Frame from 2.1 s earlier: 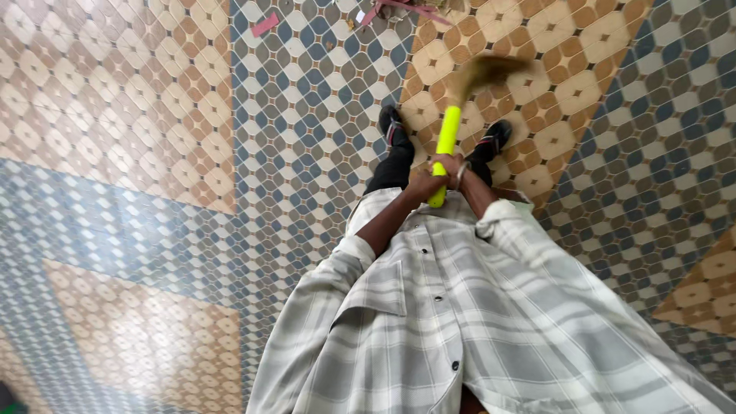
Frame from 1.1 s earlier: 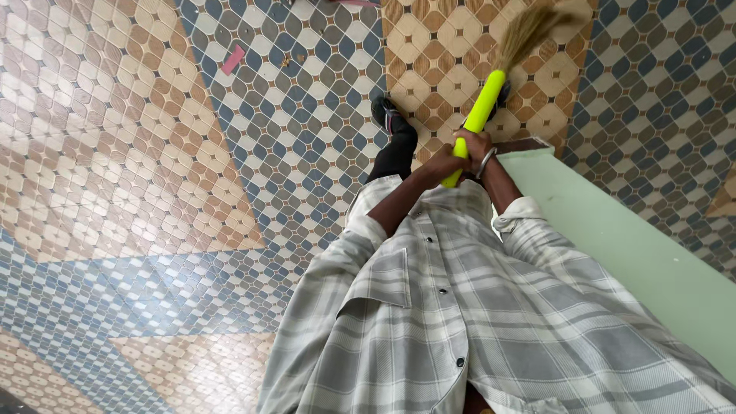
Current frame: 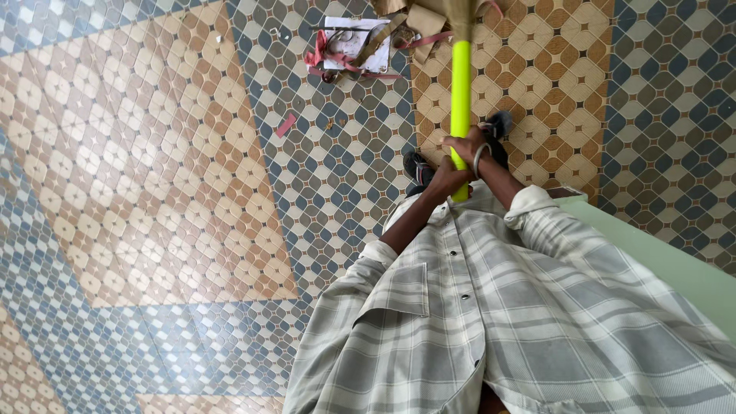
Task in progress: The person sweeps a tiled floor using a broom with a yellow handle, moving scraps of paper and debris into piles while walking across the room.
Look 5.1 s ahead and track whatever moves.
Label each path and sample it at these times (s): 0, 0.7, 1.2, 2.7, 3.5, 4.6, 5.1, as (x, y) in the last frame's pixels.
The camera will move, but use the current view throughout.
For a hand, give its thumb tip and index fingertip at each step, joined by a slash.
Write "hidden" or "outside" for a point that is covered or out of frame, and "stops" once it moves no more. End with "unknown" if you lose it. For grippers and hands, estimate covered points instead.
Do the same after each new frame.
grass broom with yellow handle: (461, 48) (412, 45) outside outside (308, 101) (297, 179) (218, 135)
left hand: (476, 174)/(470, 170) (449, 120)/(444, 119) (427, 63)/(408, 62) (394, 111)/(390, 95) (371, 174)/(374, 171) (314, 236)/(318, 237) (276, 236)/(273, 225)
right hand: (443, 141)/(447, 137) (408, 111)/(417, 108) (384, 68)/(385, 43) (364, 92)/(379, 75) (343, 165)/(352, 157) (297, 226)/(306, 224) (246, 216)/(254, 208)

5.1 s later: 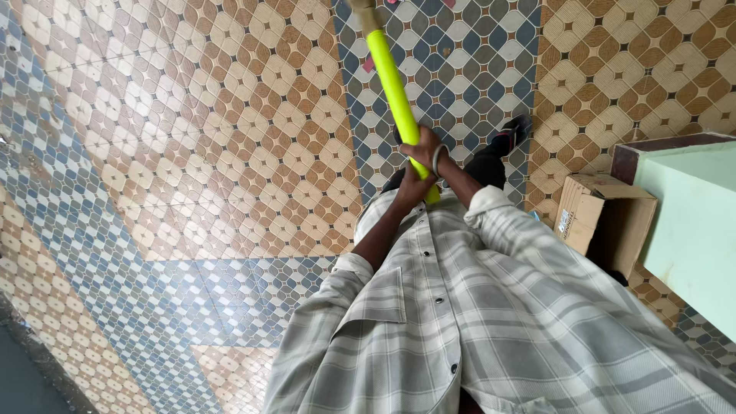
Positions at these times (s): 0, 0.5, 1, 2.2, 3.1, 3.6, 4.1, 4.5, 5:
grass broom with yellow handle: (376, 38) (439, 126) (315, 52) outside outside outside outside outside outside
small flat pink strip: (368, 63) (368, 63) (272, 35) (195, 6) stops
left hand: (433, 174)/(424, 161) (440, 196)/(437, 197) (398, 153)/(385, 148) (467, 42)/(456, 41) (512, 49)/(508, 54) (511, 3)/outside (552, 33)/(548, 27) outside/(493, 5) outside
right hand: (404, 148)/(407, 138) (416, 175)/(418, 175) (362, 138)/(366, 137) (421, 38)/(427, 27) (471, 29)/(477, 36) (448, 0)/outside outside/(533, 0) outside outside

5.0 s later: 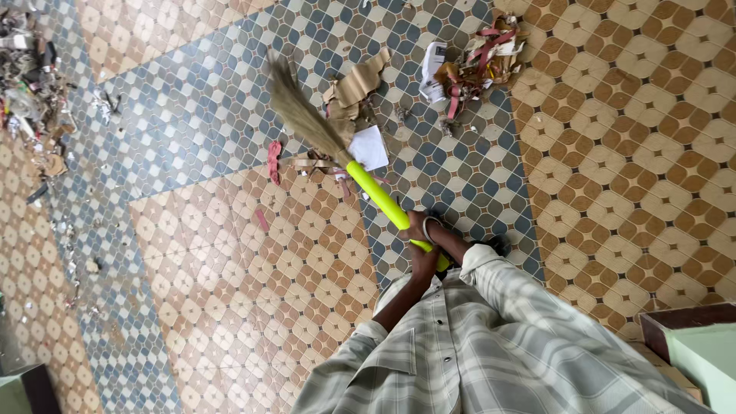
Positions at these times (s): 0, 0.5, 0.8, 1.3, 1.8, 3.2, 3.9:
grass broom with yellow handle: (354, 169) (512, 163) (456, 185) (347, 160) (525, 129) (574, 51) (378, 53)
left hand: (439, 242)/(422, 235) (488, 251)/(485, 243) (467, 247)/(465, 248) (441, 226)/(432, 222) (492, 234)/(488, 224) (541, 142)/(540, 143) (462, 118)/(462, 120)
right hand: (399, 238)/(402, 221) (470, 218)/(476, 222) (439, 233)/(454, 234) (405, 226)/(411, 205) (480, 203)/(488, 205) (523, 123)/(528, 124) (427, 123)/(434, 109)

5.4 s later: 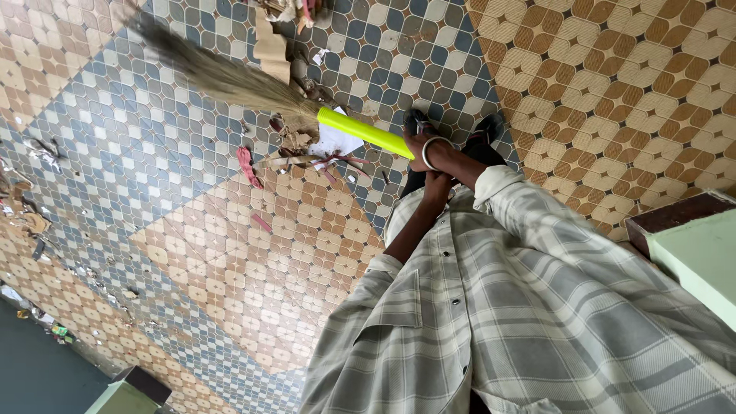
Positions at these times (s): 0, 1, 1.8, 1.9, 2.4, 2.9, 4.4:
grass broom with yellow handle: (325, 116) (361, 103) outside outside outside outside outside
tangle of pink and brown scraps: (293, 9) (293, 9) (293, 9) (293, 9) outside outside outside
crumpled white printed paper: outside outside outside outside outside (183, 1) (183, 1)
left hand: (454, 166)/(453, 157) (443, 162)/(448, 163) (515, 107)/(513, 103) (524, 97)/(522, 98) (488, 40)/(496, 35) (503, 30)/(499, 26) outside
right hand: (419, 165)/(410, 130) (412, 161)/(415, 145) (491, 70)/(498, 71) (495, 67)/(500, 66) (449, 48)/(443, 27) (454, 3)/outside outside

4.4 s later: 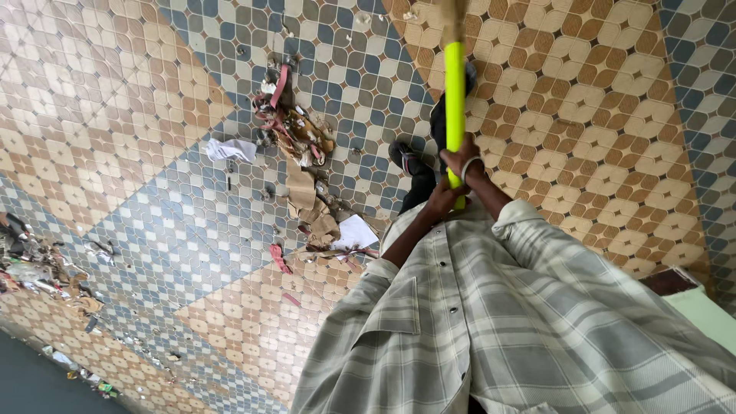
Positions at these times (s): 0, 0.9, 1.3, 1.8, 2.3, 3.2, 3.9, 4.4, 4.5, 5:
grass broom with yellow handle: (454, 49) (290, 72) outside (344, 6) (209, 13) outside outside outside outside outside
left hand: (467, 186)/(466, 178) (441, 105)/(446, 103) (442, 90)/(438, 84) (400, 78)/(405, 89) (367, 62)/(371, 56) outside outside outside outside outside
right hand: (442, 152)/(458, 137) (400, 111)/(384, 81) (397, 70)/(408, 51) (374, 79)/(381, 71) (322, 58)/(312, 31) outside outside outside outside outside

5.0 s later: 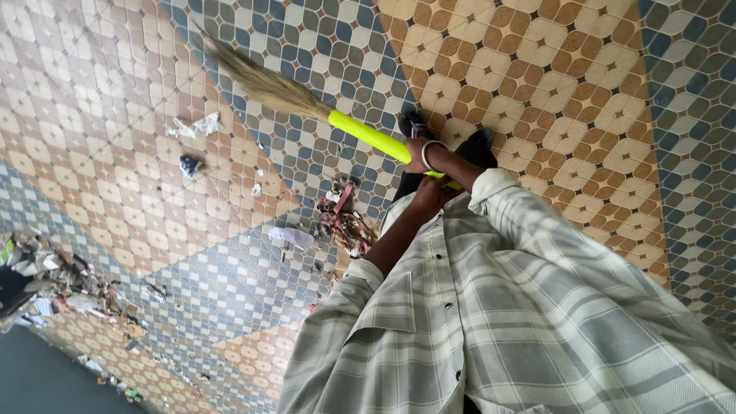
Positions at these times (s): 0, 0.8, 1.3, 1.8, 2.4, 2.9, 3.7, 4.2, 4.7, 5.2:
grass broom with yellow handle: (336, 118) (525, 18) (395, 19) outside outside outside outside outside outside outside
left hand: (447, 173)/(457, 168) (530, 126)/(521, 139) (530, 63)/(546, 64) (549, 24)/(549, 37) outside outside outside outside outside outside
right hand: (411, 170)/(412, 152) (502, 97)/(505, 99) (481, 72)/(475, 53) (498, 12)/outside outside outside outside outside outside outside

